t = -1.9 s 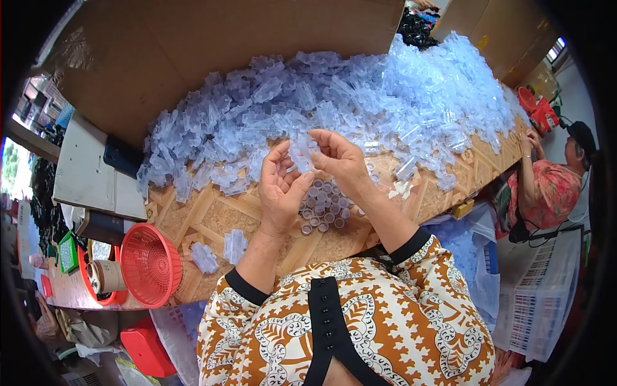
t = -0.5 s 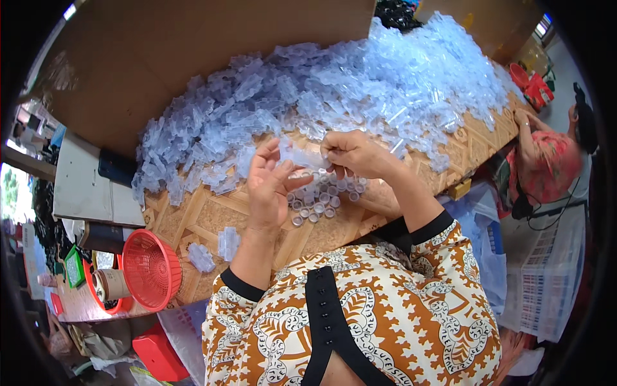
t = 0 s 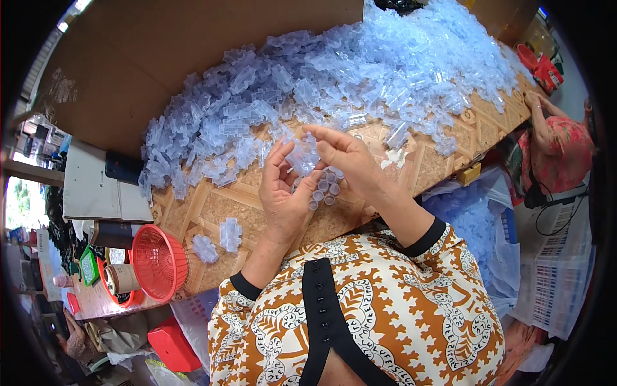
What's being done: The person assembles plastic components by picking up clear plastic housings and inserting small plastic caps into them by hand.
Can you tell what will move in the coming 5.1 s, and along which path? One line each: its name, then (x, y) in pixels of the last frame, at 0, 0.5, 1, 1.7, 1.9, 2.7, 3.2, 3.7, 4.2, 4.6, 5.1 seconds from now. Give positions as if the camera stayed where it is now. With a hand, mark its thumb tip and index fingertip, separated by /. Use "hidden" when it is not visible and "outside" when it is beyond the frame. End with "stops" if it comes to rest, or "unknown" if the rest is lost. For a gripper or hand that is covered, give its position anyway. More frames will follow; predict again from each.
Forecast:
clear plastic housing: (304, 156) (322, 170) (322, 176) (317, 176) (318, 175) (318, 176) (319, 179) stops
left hand: (317, 175)/(294, 145) (332, 193)/(315, 153) (326, 201)/(310, 160) (322, 202)/(302, 161) (323, 202)/(304, 162) (324, 204)/(305, 166) (325, 207)/(312, 171) (321, 205)/(310, 172) (324, 206)/(313, 176) (325, 208)/(316, 179) (327, 209)/(318, 180)
right hand: (316, 146)/(306, 130) (330, 188)/(318, 140) (331, 196)/(314, 150) (330, 205)/(317, 147) (330, 206)/(317, 146) (330, 208)/(316, 149) (328, 210)/(317, 152) (324, 213)/(316, 155) (328, 210)/(318, 156) stops

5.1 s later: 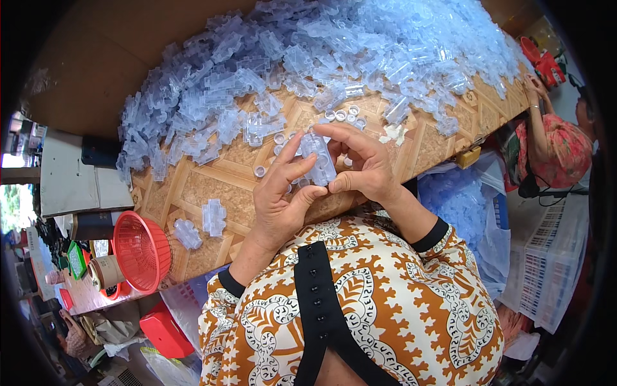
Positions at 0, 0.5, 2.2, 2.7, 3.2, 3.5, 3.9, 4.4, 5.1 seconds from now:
clear plastic housing: (317, 159) (316, 159) (313, 158) (312, 159) (311, 160) (313, 158) (304, 172) (311, 171) (309, 173)
right hand: (328, 196)/(318, 130) (329, 196)/(318, 130) (325, 194)/(314, 129) (324, 192)/(314, 130) (319, 192)/(310, 133) (315, 190)/(310, 134) (317, 175)/(308, 146) (357, 105)/(356, 103) (313, 151)/(310, 147)

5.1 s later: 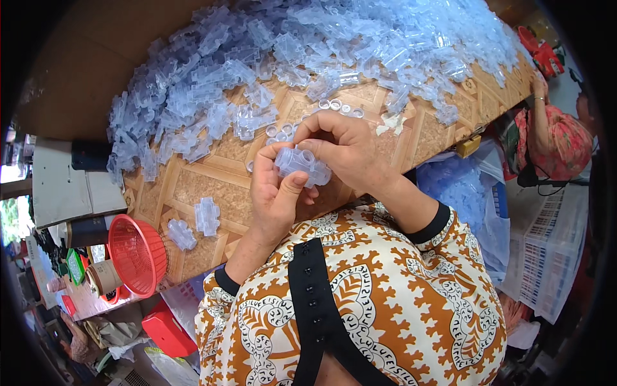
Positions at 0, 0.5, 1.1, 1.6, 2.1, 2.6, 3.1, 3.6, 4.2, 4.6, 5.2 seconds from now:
clear plastic housing: (303, 166) (308, 171) (313, 173) (314, 174) (316, 179) (321, 184) (321, 189) (323, 183) (322, 196) (301, 179) hidden
left hand: (302, 169)/(290, 146) (305, 170)/(298, 149) (312, 173)/(303, 150) (313, 174)/(305, 153) (312, 172)/(307, 157) (313, 173)/(314, 162) (320, 180)/(317, 165) (316, 172)/(317, 161) (315, 182)/(318, 171) (305, 178)/(294, 161) (206, 290)/(191, 280)
right hand: (306, 143)/(303, 139) (318, 155)/(311, 147) (327, 151)/(320, 141) (329, 156)/(320, 151) (325, 167)/(323, 158) (328, 170)/(313, 151) (335, 184)/(303, 159) (332, 170)/(311, 146) (333, 190)/(295, 158) (317, 186)/(295, 147) (303, 169)/(286, 156)

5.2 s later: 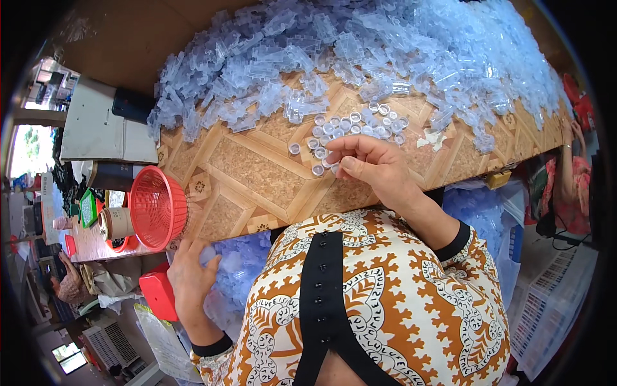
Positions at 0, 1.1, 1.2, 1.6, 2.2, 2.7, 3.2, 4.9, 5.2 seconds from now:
clear plastic housing: hidden (307, 98) (311, 93) (308, 95) (330, 118) (332, 132) (316, 124) (296, 107) (296, 104)
clear plastic housing half: hidden hidden hidden hidden (351, 118) (347, 131) (334, 99) hidden hidden
left hand: (217, 259)/(205, 246) (301, 115)/(294, 101) (306, 109)/(299, 97) (310, 116)/(310, 105) (316, 136)/(320, 109) (331, 156)/(322, 129) (325, 139)/(310, 105) (310, 120)/(290, 88) (312, 119)/(290, 88)
right hand: (343, 161)/(329, 147) (321, 105)/(318, 78) (322, 103)/(317, 74) (322, 108)/(312, 86) (339, 91)/(333, 93) (325, 97)/(323, 97) (347, 80)/(334, 76) (328, 71)/(316, 54) (306, 75)/(304, 45)

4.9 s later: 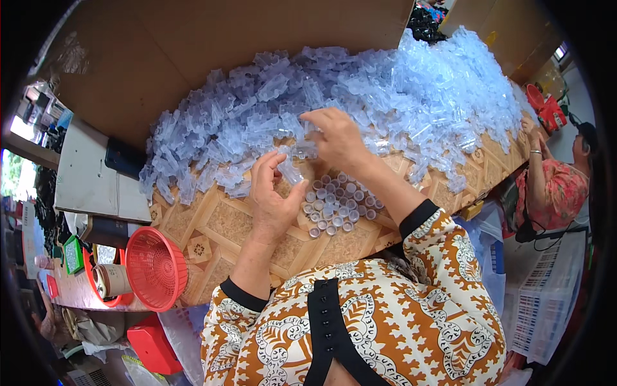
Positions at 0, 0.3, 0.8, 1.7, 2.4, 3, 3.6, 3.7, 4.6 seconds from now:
clear plastic housing: (290, 172) (290, 169) (287, 162) (298, 162) (300, 167) (306, 169) (300, 165) stops
left hand: (303, 183)/(284, 154) (304, 182)/(284, 154) (299, 175)/(278, 148) (308, 185)/(287, 149) (307, 192)/(293, 156) (313, 194)/(300, 157) (304, 190)/(289, 151) stops
right hand: (315, 134)/(304, 119) (294, 138)/(291, 108) (297, 135)/(287, 109) (307, 174)/(298, 139) (310, 179)/(301, 142) (314, 163)/(303, 141) (311, 188)/(298, 140) (311, 189)/(302, 136) (309, 195)/(300, 143)

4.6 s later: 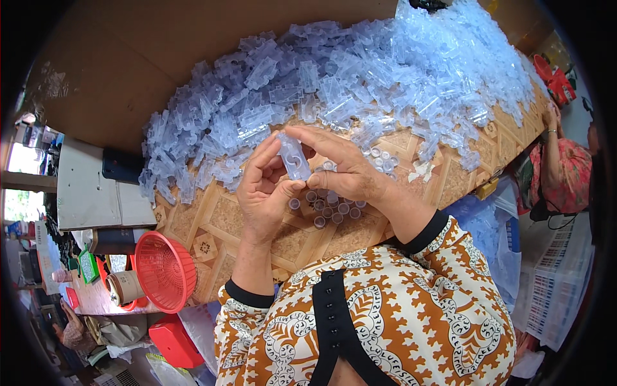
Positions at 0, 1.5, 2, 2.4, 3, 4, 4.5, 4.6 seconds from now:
clear plastic housing: (294, 157) (297, 159) (297, 158) (298, 159) (296, 159) (284, 161) (305, 172) (313, 177)
left hand: (301, 182)/(278, 142) (305, 183)/(286, 147) (304, 181)/(288, 149) (303, 181)/(288, 152) (300, 172)/(289, 141) (284, 170)/(277, 149) (303, 178)/(295, 155) (311, 182)/(302, 158)
right hand: (307, 187)/(292, 131) (308, 185)/(291, 129) (308, 185)/(290, 130) (307, 186)/(289, 135) (302, 168)/(303, 134) (305, 156)/(294, 149) (409, 168)/(403, 161) (404, 176)/(399, 169)

